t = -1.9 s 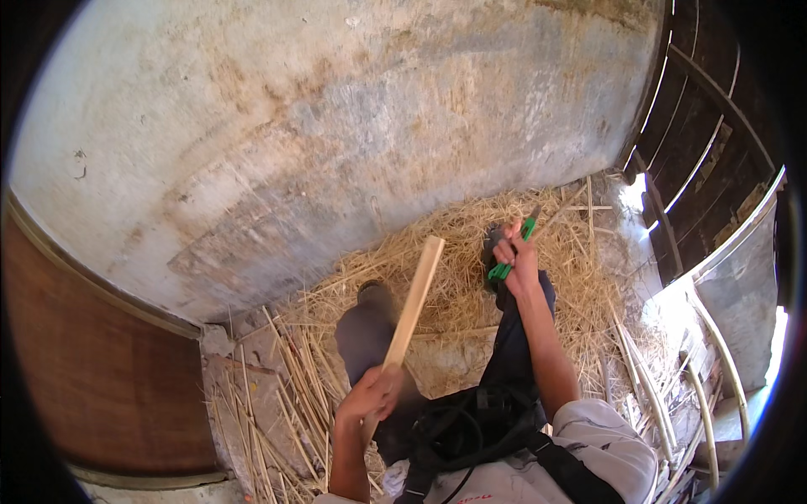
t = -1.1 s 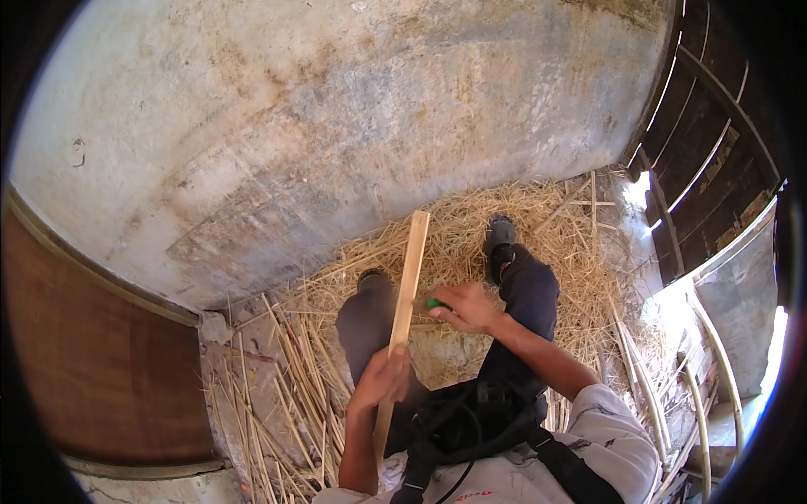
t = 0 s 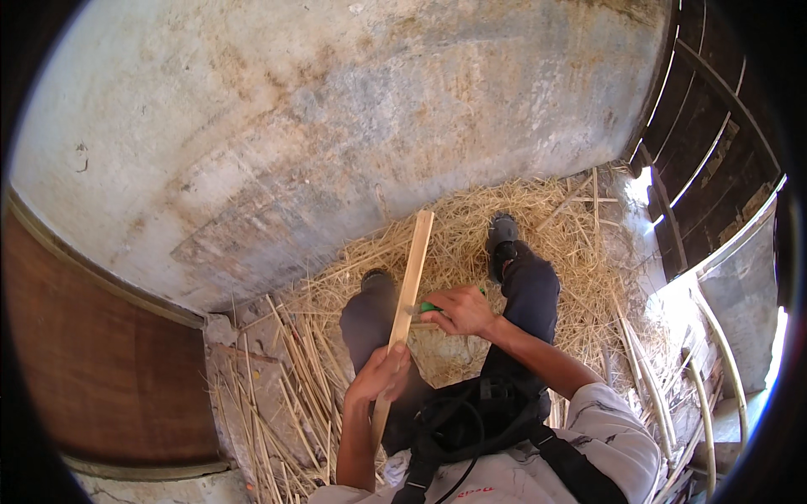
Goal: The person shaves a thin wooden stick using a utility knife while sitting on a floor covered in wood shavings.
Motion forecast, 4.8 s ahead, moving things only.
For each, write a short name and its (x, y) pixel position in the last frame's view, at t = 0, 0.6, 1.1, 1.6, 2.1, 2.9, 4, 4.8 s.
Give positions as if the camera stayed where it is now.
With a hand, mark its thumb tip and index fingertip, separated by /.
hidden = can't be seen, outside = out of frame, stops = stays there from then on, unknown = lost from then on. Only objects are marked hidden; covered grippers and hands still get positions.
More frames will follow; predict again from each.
flat wooden stick: (400, 330) (401, 336) (413, 335) (419, 332) (420, 333) (417, 332) (403, 332) (406, 337)
green utility knife: (429, 307) (454, 265) (479, 244) (485, 252) (489, 250) (489, 257) (431, 310) (454, 268)
left hand: (399, 341)/(399, 366) (401, 351)/(397, 376) (405, 360)/(404, 383) (415, 355)/(420, 367) (418, 354)/(420, 368) (415, 352)/(420, 367) (392, 339)/(405, 366) (397, 350)/(400, 376)
right hand: (422, 320)/(425, 302) (447, 266)/(452, 255) (471, 234)/(463, 239) (463, 246)/(459, 241) (469, 242)/(466, 242) (485, 240)/(474, 235) (424, 324)/(427, 306) (442, 275)/(450, 264)

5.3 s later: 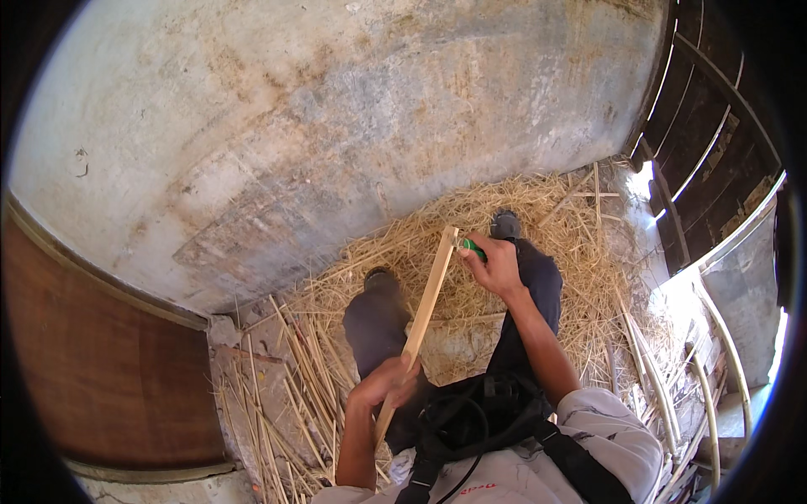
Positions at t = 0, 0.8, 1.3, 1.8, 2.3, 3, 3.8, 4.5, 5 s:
flat wooden stick: (416, 334) (422, 336) (422, 336) (422, 336) (423, 334) (405, 335) (406, 326) (421, 352) (432, 341)
green utility knife: (473, 247) (479, 250) (480, 250) (477, 251) (479, 252) (465, 249) (463, 282) (473, 313) (492, 315)
left hand: (406, 352)/(409, 377) (418, 350)/(423, 365) (417, 352)/(422, 370) (415, 351)/(422, 368) (417, 349)/(423, 367) (396, 355)/(410, 372) (401, 348)/(410, 365) (405, 368)/(433, 369) (407, 380)/(428, 373)
right hand: (460, 250)/(468, 243) (466, 254)/(470, 227) (467, 253)/(472, 230) (465, 256)/(467, 236) (472, 254)/(470, 238) (455, 253)/(453, 233) (447, 265)/(433, 274) (445, 302)/(428, 300) (459, 315)/(444, 297)

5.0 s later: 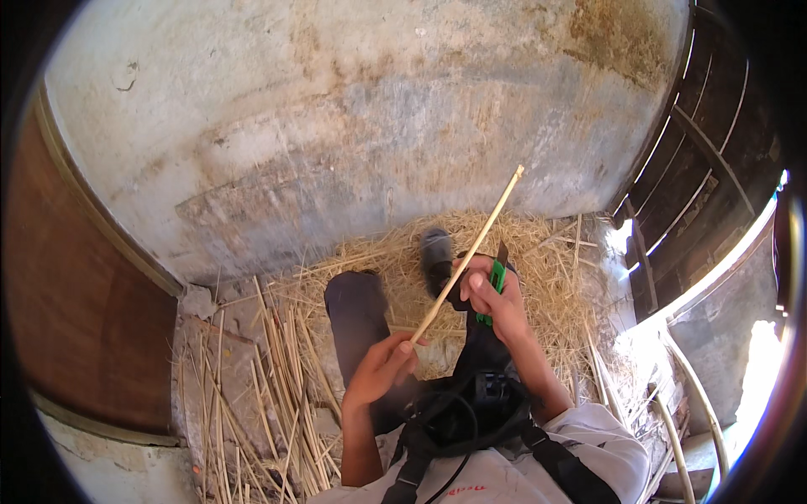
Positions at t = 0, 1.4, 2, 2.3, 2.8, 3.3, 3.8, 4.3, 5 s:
flat wooden stick: (435, 309) (474, 276) (467, 300) (457, 289) (462, 262) (453, 264) (449, 310) (458, 284) (462, 265)
green utility knife: (496, 282) (493, 292) (538, 237) (520, 241) (472, 291) (470, 284) (520, 229) (497, 258) (490, 257)
left hand: (409, 342)/(426, 342) (439, 333)/(455, 342) (431, 347)/(445, 349) (427, 336)/(436, 333) (433, 321)/(430, 305) (431, 324)/(423, 308) (431, 349)/(425, 340) (434, 338)/(431, 319) (444, 311)/(439, 283)
right hand: (470, 276)/(456, 265) (481, 303)/(493, 285) (527, 236)/(533, 234) (518, 243)/(510, 239) (461, 304)/(468, 286) (459, 296)/(468, 278) (514, 231)/(510, 231) (476, 261)/(462, 255) (489, 260)/(477, 252)

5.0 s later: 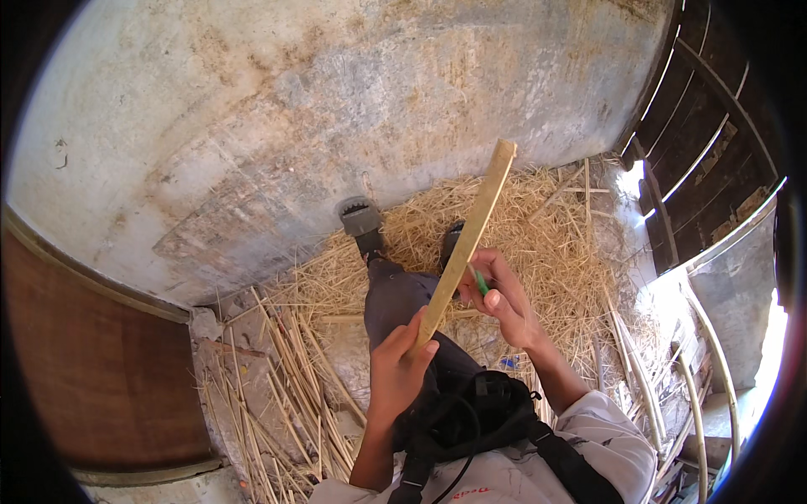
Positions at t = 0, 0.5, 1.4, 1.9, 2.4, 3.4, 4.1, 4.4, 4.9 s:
flat wooden stick: (449, 282) (441, 269) (438, 276) (446, 300) (411, 301) (432, 291) (443, 323) (436, 316) (431, 311)
green utility knife: (480, 282) (453, 321) (448, 318) (497, 256) (467, 297) (448, 311) (506, 224) (497, 226) (457, 297)
left hand: (433, 341)/(424, 308) (425, 337)/(424, 311) (420, 344)/(434, 354) (425, 358)/(438, 346) (404, 352)/(424, 345) (417, 351)/(434, 355) (423, 373)/(436, 374) (420, 373)/(435, 374) (415, 364)/(434, 357)
right hand: (477, 292)/(463, 273) (443, 337)/(447, 313) (440, 333)/(449, 308) (481, 259)/(493, 244) (452, 311)/(459, 292) (437, 325)/(447, 304) (482, 235)/(490, 223) (480, 231)/(483, 226) (446, 312)/(452, 290)

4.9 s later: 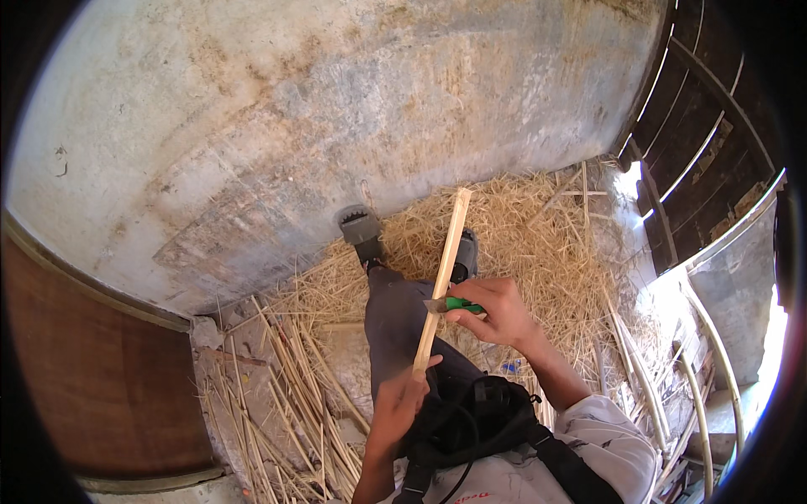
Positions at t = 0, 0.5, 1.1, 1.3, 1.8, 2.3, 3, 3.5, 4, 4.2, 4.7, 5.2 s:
flat wooden stick: (431, 318) (432, 316) (435, 320) (448, 333) (425, 320) (426, 297) (427, 293) (427, 292) (445, 333) (420, 310) (427, 298) (427, 298)
green utility knife: (456, 304) (458, 299) (464, 298) (515, 241) (468, 291) (443, 331) (445, 332) (446, 330) (521, 239) (496, 263) (444, 332) (445, 323)
left hand: (416, 370)/(435, 363) (406, 365)/(431, 368) (409, 368)/(425, 395) (417, 378)/(427, 403) (408, 372)/(419, 358) (415, 362)/(408, 341) (423, 356)/(408, 336) (421, 354)/(408, 333) (435, 383)/(424, 368) (415, 367)/(406, 349) (418, 362)/(415, 340) (414, 363)/(414, 347)
right hand: (446, 319)/(452, 297) (445, 315)/(455, 294) (453, 306)/(464, 287) (489, 254)/(498, 241) (455, 305)/(462, 285) (434, 346)/(441, 325) (436, 346)/(443, 325) (436, 345)/(444, 321) (509, 238)/(511, 238) (486, 273)/(488, 264) (436, 347)/(443, 325) (436, 338)/(444, 317)

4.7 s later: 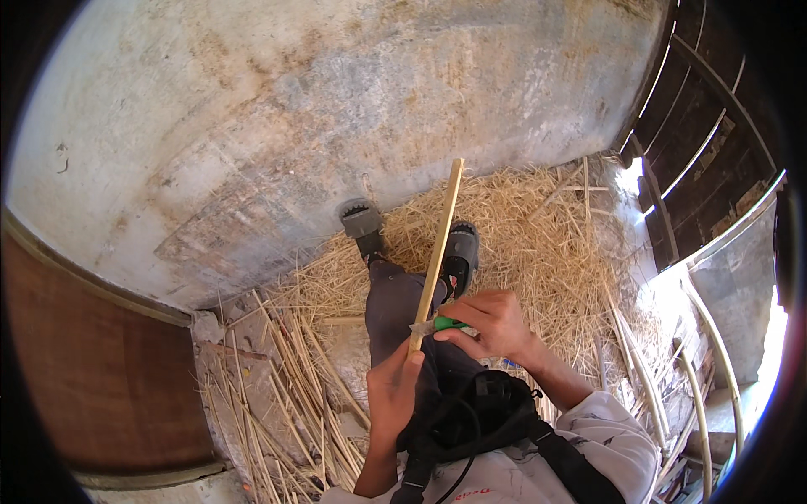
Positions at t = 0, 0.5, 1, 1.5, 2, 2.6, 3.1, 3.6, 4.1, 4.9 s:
flat wooden stick: (429, 290) (428, 290) (435, 324) (444, 319) (441, 310) (435, 295) (432, 287) (432, 298) (435, 314) (432, 317)
green utility knife: (445, 324) (446, 315) (505, 236) (494, 270) (487, 273) (471, 295) (455, 319) (464, 302) (503, 267) (465, 305)
left hand: (418, 354)/(416, 332) (415, 355)/(415, 339) (424, 373)/(419, 359) (429, 368)/(420, 348) (429, 354)/(419, 326) (430, 336)/(424, 312) (427, 335)/(422, 309) (428, 344)/(422, 323) (424, 361)/(432, 336) (429, 363)/(427, 342)
right hand: (437, 339)/(444, 317) (437, 330)/(445, 309) (492, 238)/(497, 234) (473, 274)/(462, 267) (467, 278)/(450, 277) (464, 304)/(458, 290) (445, 334)/(452, 313) (453, 315)/(462, 295) (490, 273)/(491, 265) (452, 321)/(463, 296)

